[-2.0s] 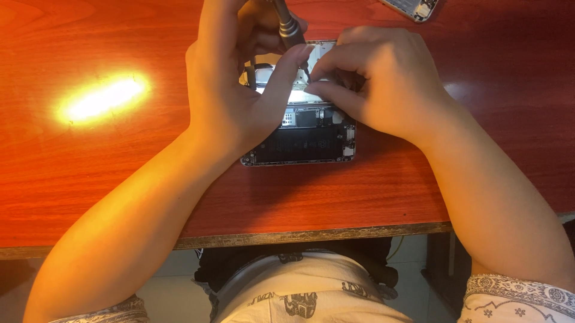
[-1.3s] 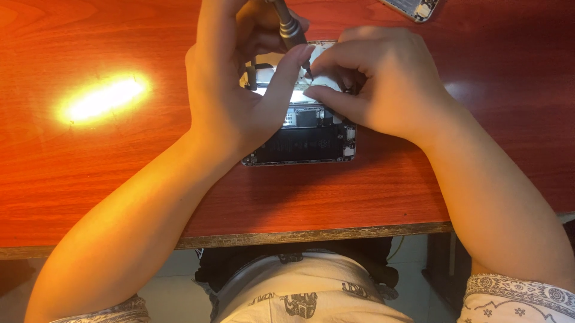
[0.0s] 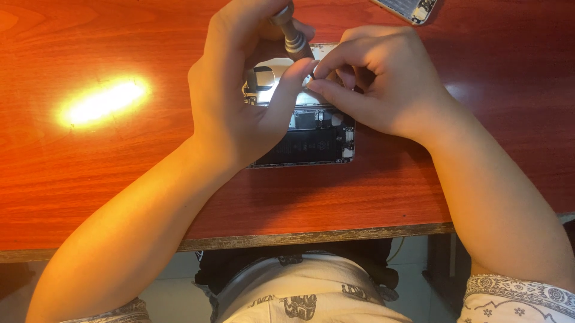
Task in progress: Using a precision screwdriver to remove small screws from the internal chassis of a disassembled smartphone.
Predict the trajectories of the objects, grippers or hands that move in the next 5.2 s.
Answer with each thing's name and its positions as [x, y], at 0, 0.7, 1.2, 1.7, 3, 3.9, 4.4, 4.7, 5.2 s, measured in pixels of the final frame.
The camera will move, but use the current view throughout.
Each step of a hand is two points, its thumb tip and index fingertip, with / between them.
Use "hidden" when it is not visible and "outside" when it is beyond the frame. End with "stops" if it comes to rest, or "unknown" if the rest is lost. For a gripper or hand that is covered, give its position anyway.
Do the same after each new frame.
metal precision screwdriver: [296, 42] [313, 59] [354, 102] hidden [262, 28] [299, 43] [306, 51] [306, 52] [282, 31]
left hand: [303, 57]/[284, 8] [328, 76]/[303, 20] [355, 116]/[369, 71] [374, 116]/[398, 115] [276, 45]/outside [309, 62]/[284, 15] [314, 72]/[294, 19] [312, 71]/[299, 16] [301, 56]/outside
right hand: [305, 89]/[317, 79] [361, 88]/[390, 93] [370, 104]/[390, 116] [377, 114]/[399, 114] [355, 115]/[383, 109] [329, 100]/[361, 100] [314, 97]/[326, 93] [314, 93]/[336, 92] [353, 66]/[352, 58]

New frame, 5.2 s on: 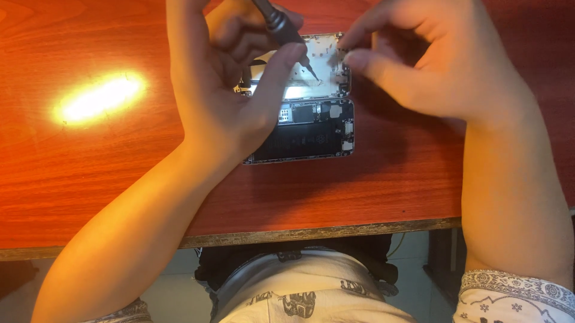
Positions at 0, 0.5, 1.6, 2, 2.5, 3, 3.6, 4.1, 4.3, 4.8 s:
metal precision screwdriver: [279, 22] [309, 58] [329, 82] [332, 86] hidden hidden hidden [263, 12] [265, 14] [288, 25]
left hand: [299, 48]/outside [320, 81]/[300, 18] [337, 99]/[339, 44] [342, 100]/[343, 47] [350, 106]/[356, 126] [344, 110]/[360, 137] [341, 107]/[378, 96] [274, 34]/outside [278, 37]/[251, 5] [299, 52]/[276, 12]
right hand: [352, 59]/[351, 51] [347, 104]/[382, 98] [340, 104]/[383, 98] [340, 104]/[383, 97] [357, 104]/[381, 103] [358, 99]/[378, 99] [352, 95]/[383, 103] [343, 96]/[369, 93] [339, 89]/[353, 83] [332, 86]/[341, 75]

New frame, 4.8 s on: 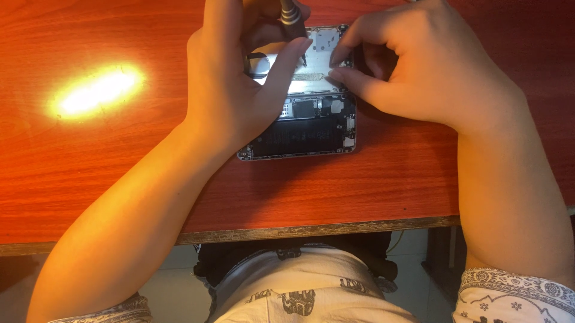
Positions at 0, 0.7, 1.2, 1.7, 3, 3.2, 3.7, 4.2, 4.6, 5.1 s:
metal precision screwdriver: [290, 15] [289, 19] [309, 42] [291, 26] [354, 107] [354, 108] [356, 110] [349, 104] [344, 98] [336, 91]
left hand: [302, 43]/[279, 1] [308, 47]/[265, 6] [317, 62]/[306, 7] [312, 50]/outside [350, 128]/[370, 75] [349, 128]/[371, 73] [351, 126]/[375, 79] [393, 149]/[393, 170] [394, 146]/[395, 176] [338, 103]/[339, 65]
right hand: [335, 80]/[345, 68] [315, 84]/[324, 67] [317, 78]/[337, 71] [356, 74]/[357, 58] [370, 104]/[408, 94] [372, 105]/[409, 93] [367, 107]/[406, 101] [386, 107]/[386, 107] [388, 108]/[387, 107] [355, 118]/[390, 106]

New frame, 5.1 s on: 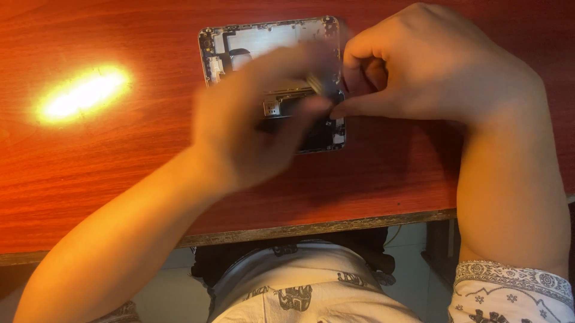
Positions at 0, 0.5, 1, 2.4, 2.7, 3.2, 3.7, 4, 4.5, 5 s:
metal precision screwdriver: [320, 84] [247, 0] [256, 4] [252, 13] [253, 13] [252, 12] [255, 14] [251, 14] [256, 18] [258, 26]
left hand: [322, 96]/[321, 56] [262, 18]/outside [263, 23]/outside [277, 33]/outside [279, 32]/outside [277, 32]/outside [280, 36]/[225, 2] [273, 28]/outside [278, 32]/outside [282, 39]/outside
right hand: [344, 112]/[379, 98] [322, 79]/[340, 68] [319, 75]/[337, 64] [288, 63]/[296, 63] [287, 65]/[296, 56] [286, 63]/[297, 54] [284, 64]/[297, 58] [288, 62]/[300, 59] [287, 67]/[300, 62] [321, 71]/[316, 26]

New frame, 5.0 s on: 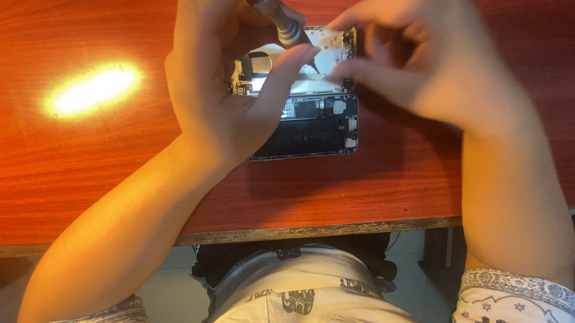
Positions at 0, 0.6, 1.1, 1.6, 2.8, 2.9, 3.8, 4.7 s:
metal precision screwdriver: [288, 32] [335, 100] [365, 142] [366, 146] [371, 169] [372, 171] [281, 4] [304, 31]
left hand: [309, 45]/[268, 5] [375, 148]/[392, 125] [371, 144]/[388, 121] [372, 146]/[391, 123] [379, 163]/[407, 189] [388, 181]/[407, 198] [292, 31]/outside [316, 55]/outside
right hand: [337, 78]/[336, 35] [362, 110]/[385, 105] [360, 109]/[389, 107] [363, 107]/[387, 106] [360, 109]/[383, 100] [369, 110]/[382, 101] [352, 114]/[384, 103] [315, 82]/[326, 77]

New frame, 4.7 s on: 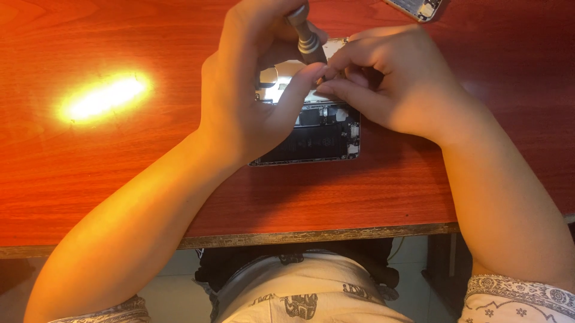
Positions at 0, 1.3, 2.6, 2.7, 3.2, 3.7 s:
metal precision screwdriver: [308, 43] [324, 73] hidden hidden hidden hidden
left hand: [319, 65]/[296, 9] [326, 96]/[332, 31] [356, 96]/[354, 116] [336, 92]/[354, 110] [313, 96]/[365, 116] [340, 101]/[378, 92]
right hand: [318, 90]/[328, 85] [355, 110]/[388, 100] [371, 106]/[389, 103] [364, 104]/[387, 102] [372, 104]/[388, 104] [369, 102]/[389, 103]

